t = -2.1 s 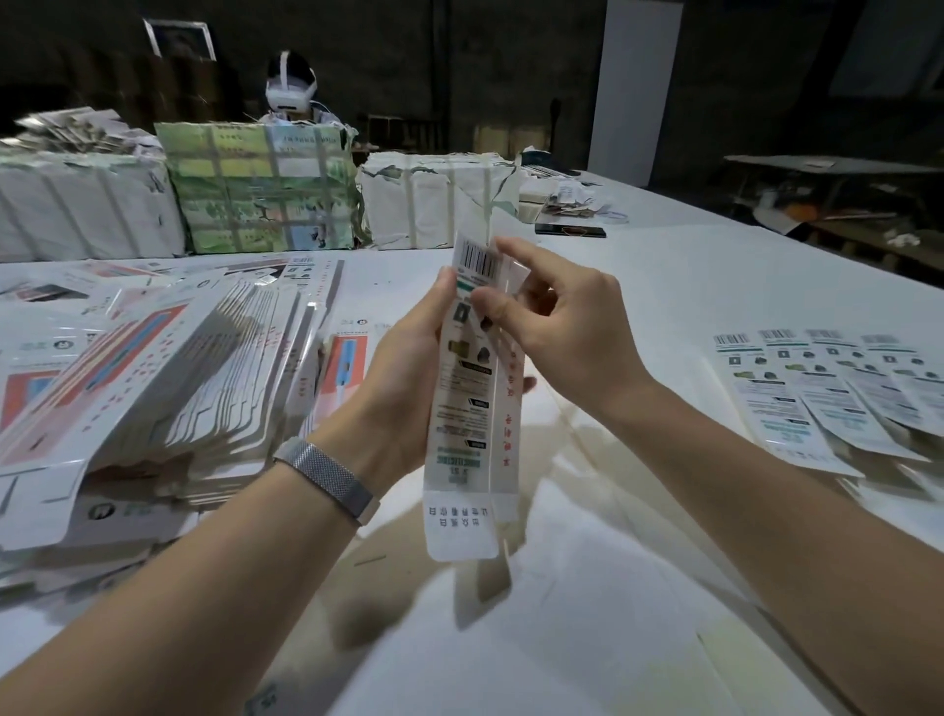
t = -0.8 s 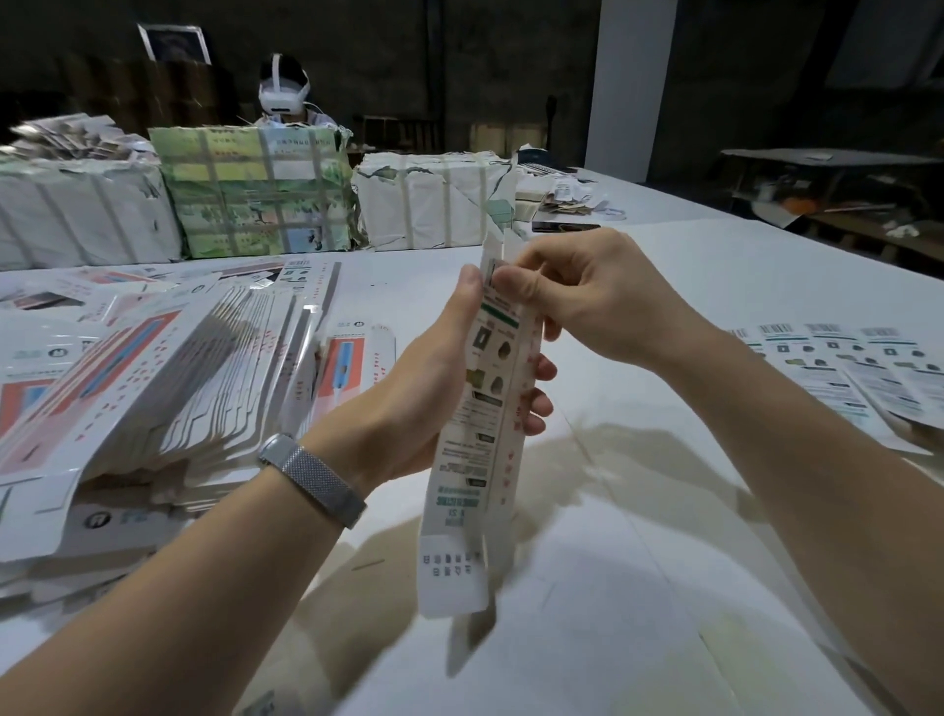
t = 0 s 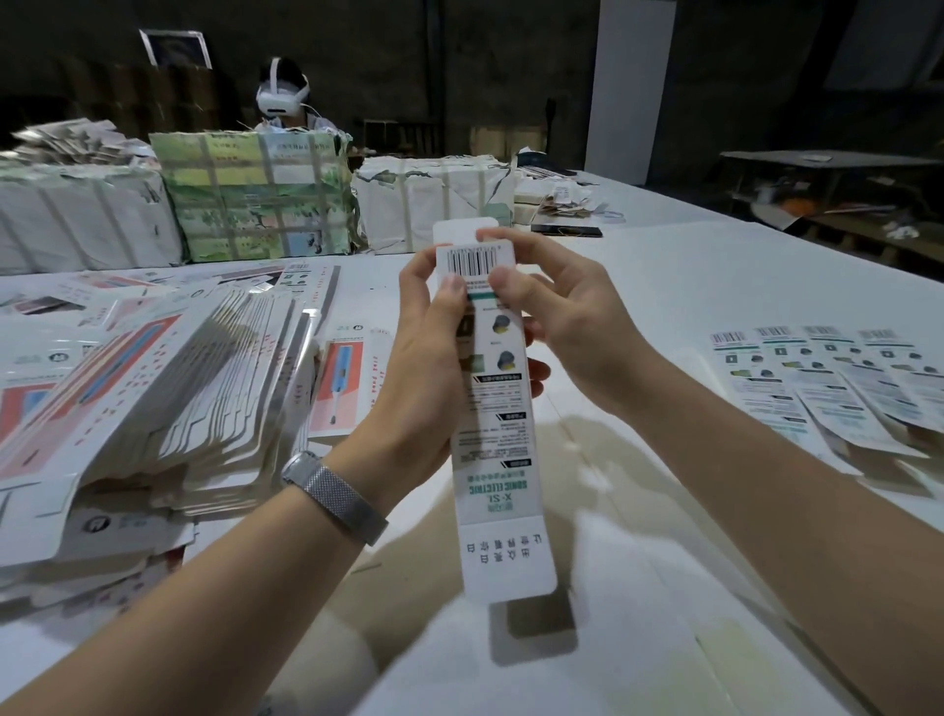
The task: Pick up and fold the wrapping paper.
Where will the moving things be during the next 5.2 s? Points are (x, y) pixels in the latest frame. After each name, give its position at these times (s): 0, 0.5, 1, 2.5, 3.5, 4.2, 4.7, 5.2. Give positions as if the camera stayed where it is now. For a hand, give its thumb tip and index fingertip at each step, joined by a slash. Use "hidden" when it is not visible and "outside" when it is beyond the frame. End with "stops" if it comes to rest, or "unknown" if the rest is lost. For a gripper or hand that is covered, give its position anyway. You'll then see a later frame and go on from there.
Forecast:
white printed paper carton: (494, 413) (497, 424) (496, 437) (484, 443) (584, 374) (766, 390) (756, 380) (756, 380)
left hand: (454, 275)/(471, 253) (481, 281)/(489, 255) (489, 288)/(493, 234) (487, 289)/(509, 273) (492, 262)/(474, 242) (459, 330)/(461, 305) (341, 351)/(328, 306) (333, 348)/(361, 319)
right hand: (491, 269)/(476, 239) (515, 279)/(513, 214) (511, 261)/(500, 240) (531, 249)/(511, 282) (524, 311)/(528, 257) (690, 369)/(727, 333) (573, 329)/(566, 311) (537, 338)/(527, 328)

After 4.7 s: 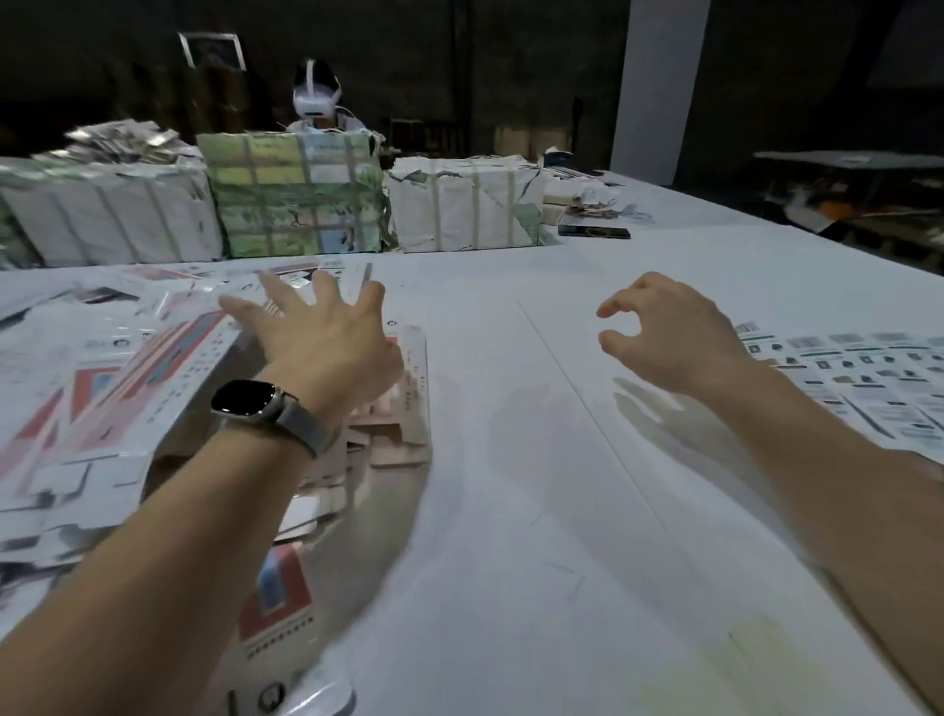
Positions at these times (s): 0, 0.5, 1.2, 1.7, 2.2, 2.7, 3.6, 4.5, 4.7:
white printed paper carton: hidden (258, 360) (486, 394) (502, 429) (528, 442) (548, 432) (547, 419) (547, 446) (546, 444)
left hand: (379, 345)/(367, 302) (371, 342)/(398, 315) (503, 266)/(535, 250) (496, 278)/(528, 245) (536, 290)/(536, 254) (521, 284)/(508, 254) (508, 268)/(518, 258) (554, 287)/(533, 242) (570, 310)/(534, 237)
right hand: (603, 329)/(596, 311) (568, 337)/(558, 327) (526, 289)/(538, 218) (518, 298)/(532, 308) (551, 280)/(581, 295) (554, 258)/(559, 252) (551, 257)/(526, 255) (544, 274)/(533, 270) (550, 273)/(539, 280)

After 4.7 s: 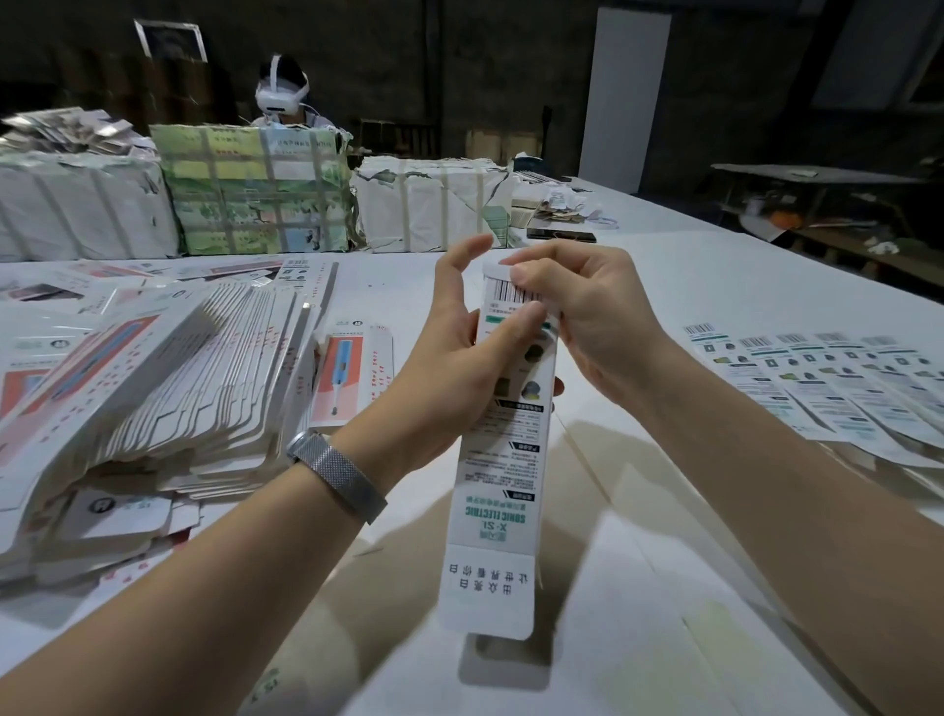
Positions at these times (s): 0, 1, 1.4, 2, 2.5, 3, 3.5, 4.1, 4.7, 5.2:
white printed paper carton: (509, 440) (490, 430) (532, 390) (839, 380) (791, 367) stops
white printed paper carton: hidden hidden hidden hidden hidden (88, 380) (347, 291) (444, 413) (444, 432) (452, 401)
left hand: (533, 308)/(498, 236) (504, 280)/(495, 263) (474, 239)/(475, 235) (461, 259)/(487, 248) (309, 309)/(315, 274) (214, 345)/(198, 341) (333, 214)/(369, 227) (432, 284)/(465, 270) (431, 260)/(498, 319) (441, 258)/(422, 228)
right hand: (514, 272)/(503, 278) (519, 253)/(489, 257) (471, 316)/(487, 223) (755, 345)/(754, 346) (414, 294)/(396, 295) (364, 358)/(341, 358) (438, 229)/(441, 194) (452, 288)/(445, 237) (453, 263)/(499, 290) (450, 223)/(463, 203)

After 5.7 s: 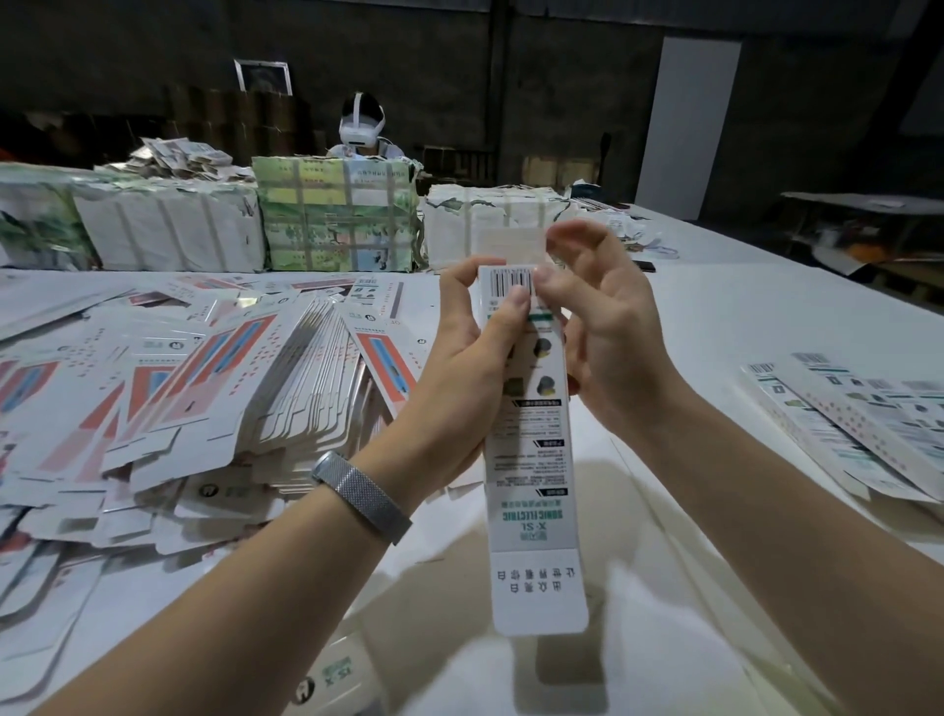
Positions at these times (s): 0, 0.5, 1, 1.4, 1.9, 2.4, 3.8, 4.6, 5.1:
white printed paper carton: (528, 435) (529, 448) (513, 451) (516, 444) (524, 439) (577, 372) (859, 417) stops
white printed paper carton: hidden hidden hidden hidden hidden hidden hidden (437, 198) (453, 341)
left hand: (524, 293)/(514, 267) (534, 304)/(515, 241) (538, 310)/(528, 241) (525, 289)/(527, 261) (516, 279)/(512, 261) (505, 251)/(518, 228) (334, 331)/(301, 279) (394, 271)/(450, 156) (502, 345)/(475, 285)
right hand: (538, 276)/(541, 246) (533, 275)/(522, 281) (541, 269)/(537, 276) (553, 252)/(520, 270) (548, 248)/(516, 262) (488, 332)/(484, 228) (455, 367)/(460, 382) (556, 270)/(542, 264) (576, 269)/(568, 261)

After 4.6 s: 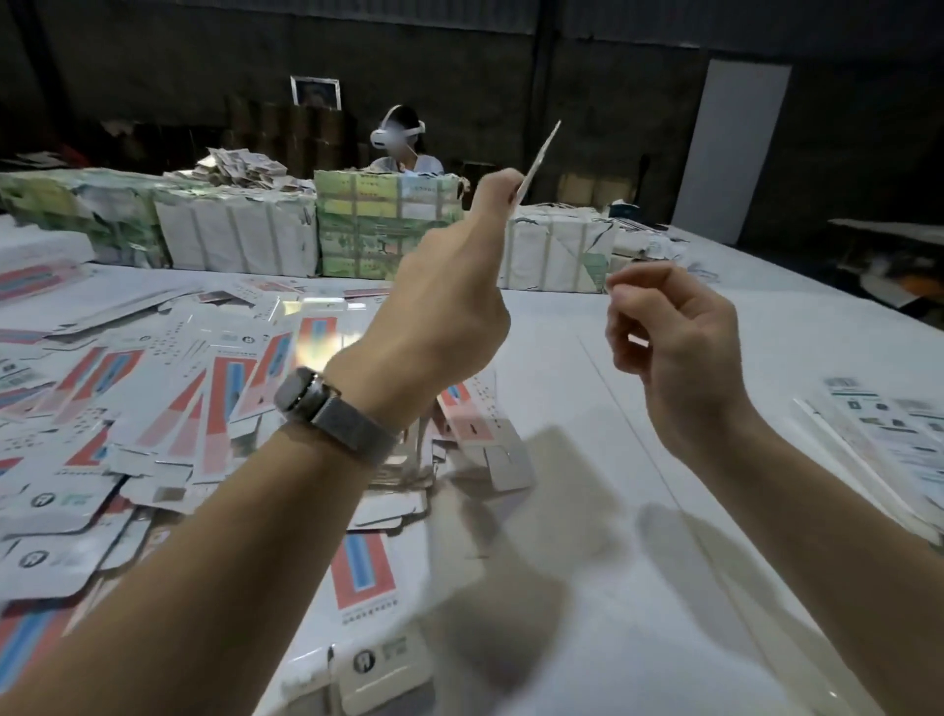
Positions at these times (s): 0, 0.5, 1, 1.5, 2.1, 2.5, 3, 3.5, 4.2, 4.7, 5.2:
white printed paper carton: (509, 221) (528, 353) (533, 320) (586, 406) (594, 443) (614, 435) (622, 450) (626, 458) (633, 458) (631, 444) (704, 385)
white printed paper carton: hidden (540, 394) (569, 464) stops
left hand: (465, 286)/(524, 185) (554, 358)/(530, 302) (489, 264)/(499, 243) (555, 277)/(617, 302) (608, 306)/(593, 299) (569, 311)/(564, 268) (578, 318)/(582, 286) (589, 326)/(593, 276) (603, 324)/(610, 284) (581, 308)/(588, 292) (598, 279)/(583, 228)
right hand: (615, 291)/(604, 286) (631, 291)/(624, 283) (608, 296)/(611, 260) (575, 315)/(576, 250) (587, 308)/(625, 338) (598, 293)/(621, 267) (610, 315)/(616, 277) (604, 305)/(596, 311) (628, 285)/(608, 302) (613, 280)/(584, 287) (577, 335)/(579, 267)

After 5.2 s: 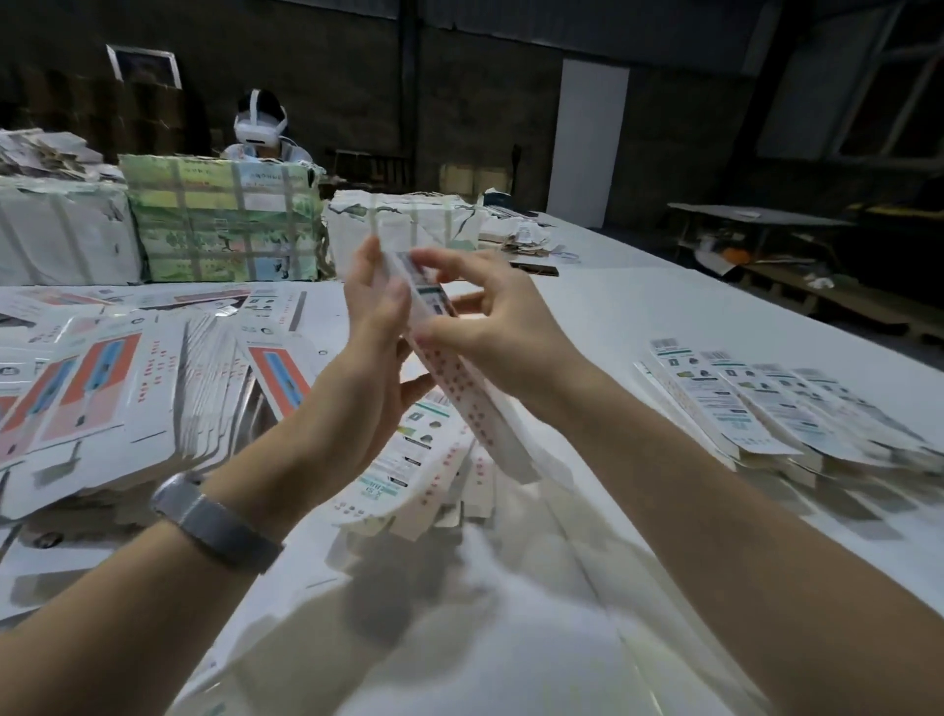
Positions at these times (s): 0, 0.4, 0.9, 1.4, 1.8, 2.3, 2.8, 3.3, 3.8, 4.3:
white printed paper carton: (460, 369) (808, 402) (755, 399) stops
white printed paper carton: hidden hidden hidden (159, 360) (373, 317) (393, 408) (393, 444) (419, 441) (427, 520) (425, 509)
left hand: (411, 263)/(396, 209) (421, 303)/(447, 285) (354, 329)/(364, 300) (228, 370)/(248, 322) (353, 343)/(365, 237) (377, 409)/(410, 305) (363, 326)/(458, 340) (453, 334)/(471, 350) (411, 351)/(495, 408) (385, 369)/(383, 330)
right hand: (407, 324)/(404, 252) (735, 365)/(708, 345) (456, 302)/(448, 300) (364, 366)/(344, 366) (428, 262)/(439, 228) (427, 305)/(441, 262) (409, 309)/(428, 296) (430, 287)/(482, 314) (409, 345)/(461, 365) (422, 349)/(438, 307)

